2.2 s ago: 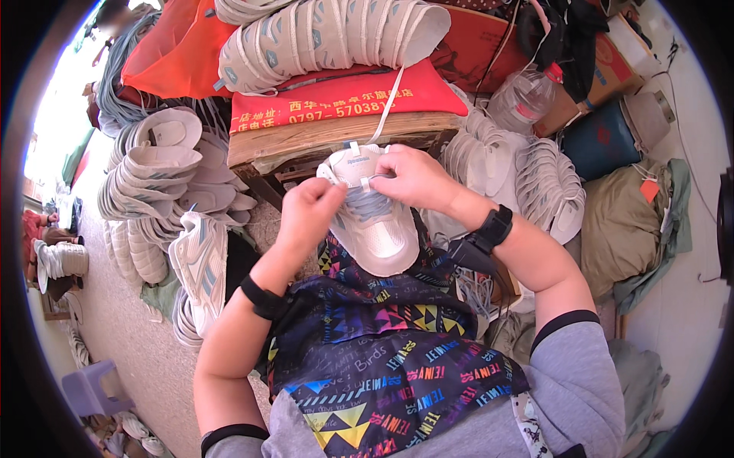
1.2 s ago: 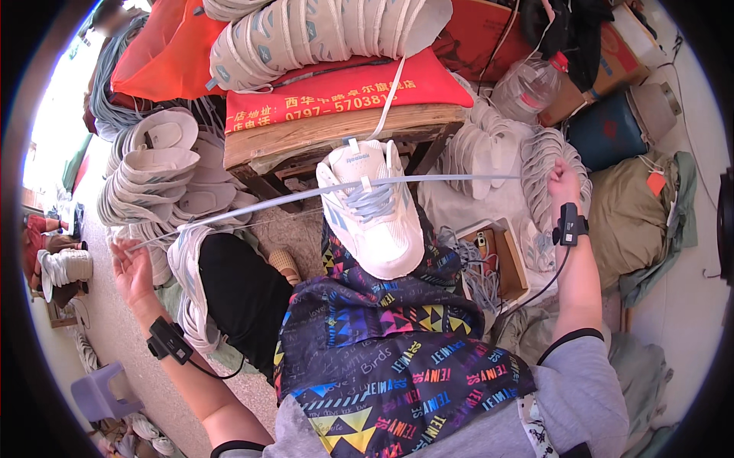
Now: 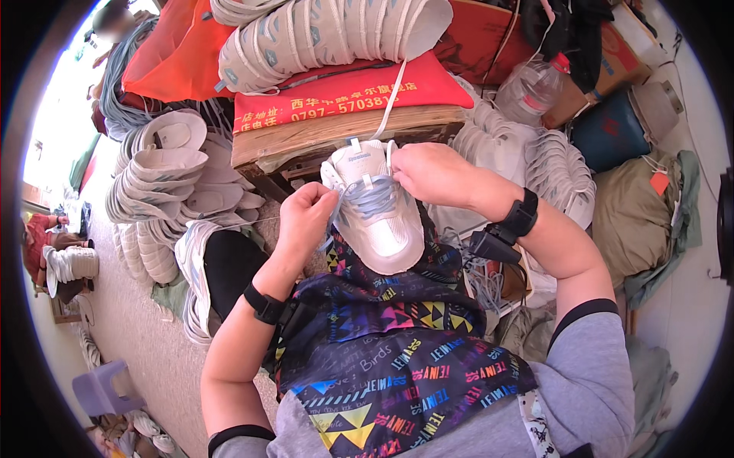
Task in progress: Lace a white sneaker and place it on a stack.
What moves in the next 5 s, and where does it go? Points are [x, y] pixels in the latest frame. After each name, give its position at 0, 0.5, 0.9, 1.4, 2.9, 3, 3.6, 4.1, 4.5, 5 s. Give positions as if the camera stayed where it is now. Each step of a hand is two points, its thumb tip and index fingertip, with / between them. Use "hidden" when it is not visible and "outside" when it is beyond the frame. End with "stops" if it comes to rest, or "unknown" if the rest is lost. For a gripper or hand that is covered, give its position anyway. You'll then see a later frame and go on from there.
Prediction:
left hand: [334, 193]/[333, 202] [334, 184]/[338, 165] [337, 193]/[335, 186] [348, 187]/[345, 186] [328, 183]/[326, 187] [325, 182]/[326, 185] [164, 179]/[164, 163] [165, 189]/[166, 173] [169, 200]/[171, 183] [219, 186]/[217, 171]
right hand: [402, 174]/[404, 172] [400, 169]/[386, 154] [405, 184]/[396, 167] [385, 173]/[388, 169] [542, 64]/[542, 68] [551, 67]/[550, 71] [436, 134]/[429, 130] [405, 165]/[408, 157] [401, 171]/[402, 164] [414, 155]/[408, 151]

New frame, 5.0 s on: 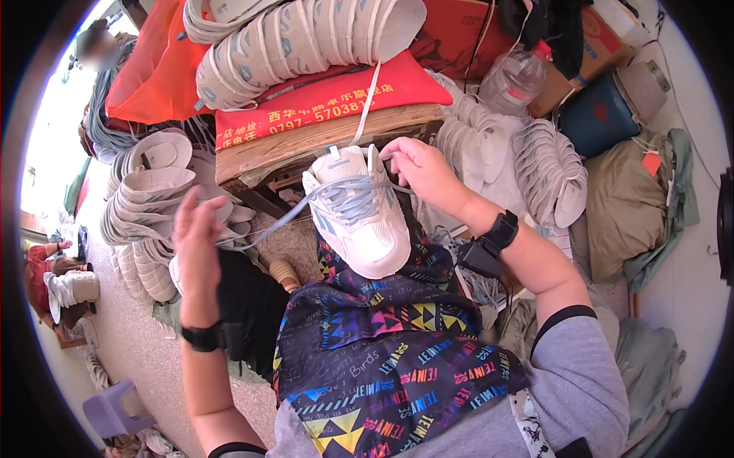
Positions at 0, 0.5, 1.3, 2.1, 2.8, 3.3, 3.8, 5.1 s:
left hand: [205, 204]/[202, 189] [304, 191]/[308, 194] [313, 189]/[308, 183] [334, 173]/[329, 168] [255, 163]/[266, 152] [285, 187]/[289, 183] [312, 189]/[314, 166] [281, 174]/[278, 175]
right hand: [395, 157]/[389, 154] [390, 171]/[393, 167] [381, 164]/[369, 153] [344, 140]/[349, 136] [373, 111]/[369, 119] [383, 164]/[386, 164] [378, 164]/[383, 162] [330, 127]/[335, 128]

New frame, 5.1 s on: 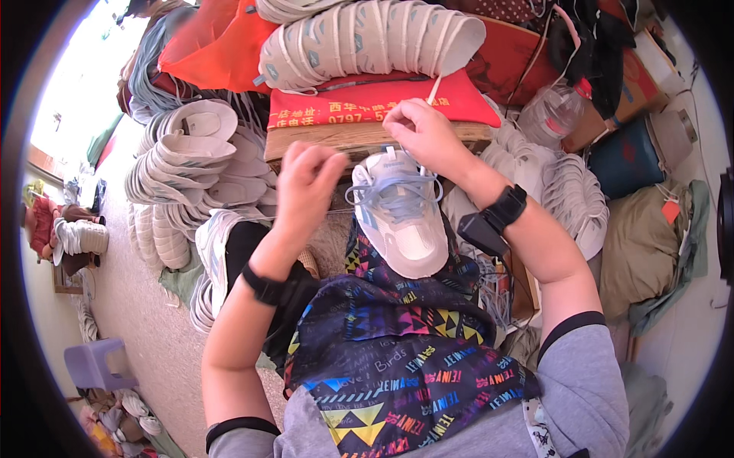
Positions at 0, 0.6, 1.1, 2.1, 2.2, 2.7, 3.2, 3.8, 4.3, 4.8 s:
white sneaker upper: [401, 214] [393, 223] [411, 247] hidden hidden hidden hidden hidden hidden hidden
light blue shoelace: [397, 197] [384, 209] [400, 217] hidden hidden hidden hidden hidden hidden hidden
white sneaker upper: [213, 252] [213, 262] [345, 185] [415, 214] [415, 210] [403, 206] [406, 207] [412, 206] stops
light blue shoelace: hidden hidden hidden hidden hidden hidden [482, 255] [496, 203] [446, 213] [403, 236]
left hand: [336, 164]/[332, 166] [202, 254]/[206, 266] [311, 180]/[301, 154] [407, 179]/[378, 148] [406, 176]/[378, 144] [380, 171]/[361, 143] [374, 185]/[355, 150] [402, 242]/[408, 252] [215, 201]/[219, 228] [122, 206]/[124, 220]
right hand: [389, 129]/[393, 131] [370, 173]/[373, 170] [364, 156]/[348, 145] [436, 156]/[425, 142] [443, 161]/[430, 146] [489, 268]/[486, 267] [485, 246]/[483, 249] [560, 180]/[548, 182] [627, 225]/[623, 227] [652, 256]/[651, 260]

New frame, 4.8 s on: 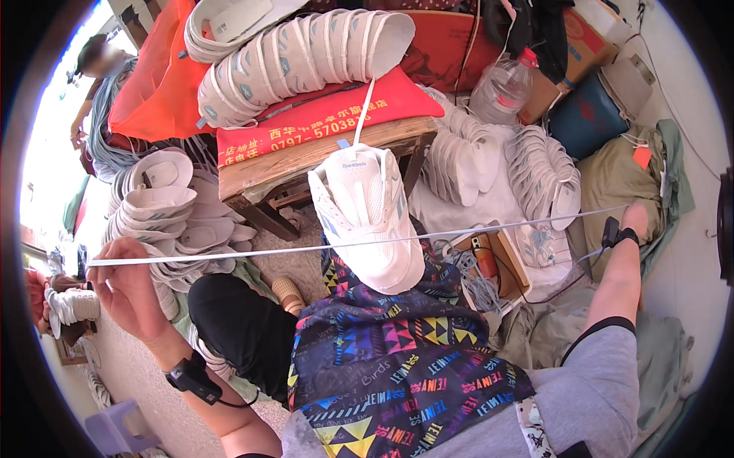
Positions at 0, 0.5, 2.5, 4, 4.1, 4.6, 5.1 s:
light blue shoelace: [367, 243] hidden [368, 221] [374, 224] stops
left hand: [102, 259]/[106, 271] [411, 265]/[405, 276] [137, 341]/[137, 333] [340, 222]/[346, 224] [343, 228]/[350, 229] [347, 237]/[351, 248] [354, 235]/[344, 241]
right hand: [633, 209]/[633, 213] [413, 239]/[398, 233] [459, 237]/[459, 232] [411, 225]/[410, 229] [407, 219]/[406, 221] [402, 218]/[406, 222] [397, 220]/[409, 235]

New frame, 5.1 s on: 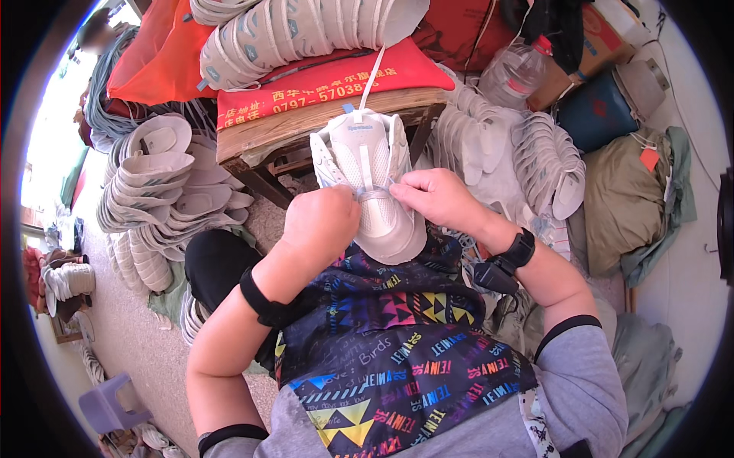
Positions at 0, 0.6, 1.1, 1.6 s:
left hand: [350, 204]/[340, 211] [334, 206]/[340, 187] [345, 214]/[341, 191] [346, 209]/[339, 192]
right hand: [397, 191]/[408, 207] [391, 197]/[402, 205] [385, 191]/[396, 210] [380, 196]/[395, 210]

